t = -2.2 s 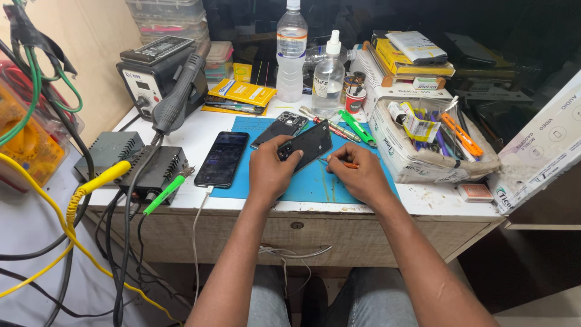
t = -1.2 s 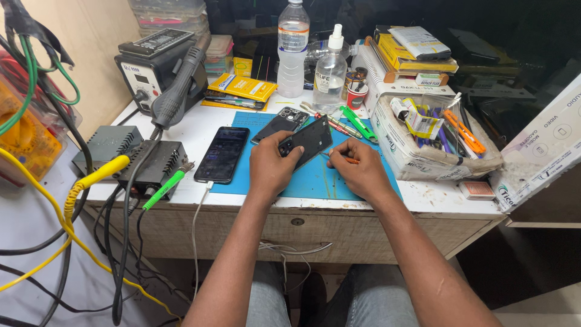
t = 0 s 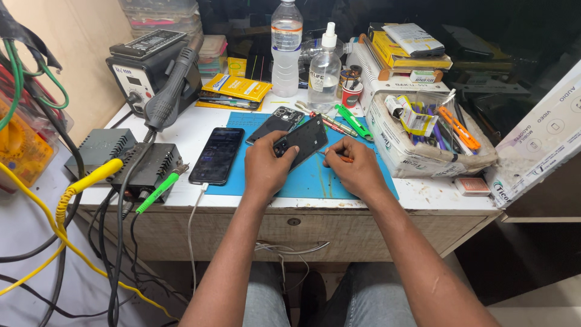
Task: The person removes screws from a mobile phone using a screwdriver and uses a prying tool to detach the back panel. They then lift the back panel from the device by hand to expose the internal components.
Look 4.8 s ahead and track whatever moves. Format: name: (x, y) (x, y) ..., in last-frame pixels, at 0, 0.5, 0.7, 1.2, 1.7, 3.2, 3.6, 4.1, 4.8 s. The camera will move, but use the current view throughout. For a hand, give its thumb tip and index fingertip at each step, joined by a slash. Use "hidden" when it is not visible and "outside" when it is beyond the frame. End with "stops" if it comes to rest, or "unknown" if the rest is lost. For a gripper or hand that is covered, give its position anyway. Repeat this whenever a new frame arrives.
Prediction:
copper-handled precision blade tool: (338, 156) (338, 156) (340, 157) (337, 156) (337, 156) hidden hidden (366, 147) (430, 142)
right hand: (328, 152)/(330, 156) (328, 151)/(332, 157) (328, 152)/(330, 156) (328, 152)/(331, 157) (324, 152)/(331, 153) (319, 149)/(320, 140) (324, 148)/(323, 135) (351, 150)/(354, 141) (394, 144)/(412, 132)

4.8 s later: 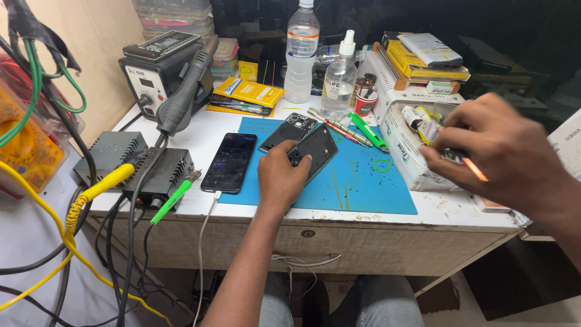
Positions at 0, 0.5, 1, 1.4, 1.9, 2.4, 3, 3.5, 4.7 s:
black phone back panel: (312, 152) (316, 151) (316, 152) (316, 153) (318, 144) (318, 142) (317, 145) (317, 165) (315, 160)
copper-handled precision blade tool: (461, 159) (434, 161) (452, 135) (432, 147) (407, 170) (405, 173) (404, 174) (383, 177) (356, 179)
left hand: (308, 158)/(300, 147) (311, 155)/(302, 145) (310, 155)/(302, 147) (311, 154)/(302, 145) (309, 150)/(302, 139) (308, 148)/(300, 139) (307, 149)/(300, 142) (311, 171)/(302, 158) (311, 171)/(301, 153)
right hand: (422, 159)/(441, 147) (415, 167)/(411, 150) (445, 138)/(429, 145) (424, 147)/(410, 157) (389, 161)/(386, 158) (389, 162)/(383, 160) (389, 163)/(381, 160) (371, 170)/(364, 166) (342, 178)/(342, 176)

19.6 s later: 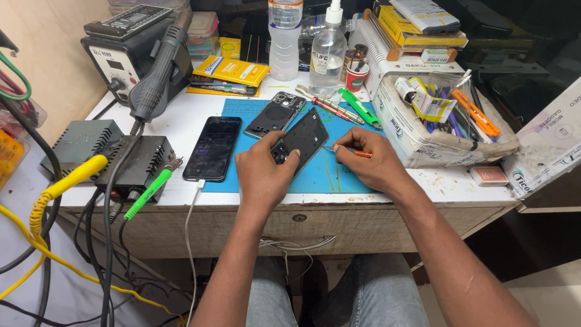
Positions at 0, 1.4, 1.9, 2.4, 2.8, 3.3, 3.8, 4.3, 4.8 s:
black phone back panel: (301, 138) (301, 133) (307, 135) (310, 140) (299, 134) (272, 121) (260, 117) (247, 115) (265, 117)
copper-handled precision blade tool: (350, 151) (356, 140) (356, 131) (356, 135) (372, 140) (381, 125) (335, 170) (291, 159) (362, 172)
left hand: (297, 153)/(283, 136) (296, 146)/(286, 137) (303, 154)/(294, 143) (302, 158)/(297, 148) (294, 151)/(281, 140) (265, 131)/(262, 128) (253, 127)/(252, 126) (239, 127)/(240, 125) (257, 129)/(256, 129)
right hand: (337, 149)/(339, 152) (340, 135)/(339, 132) (336, 129)/(336, 136) (341, 136)/(350, 137) (354, 133)/(360, 145) (368, 122)/(361, 117) (301, 202)/(317, 145) (274, 244)/(293, 172) (325, 223)/(345, 151)

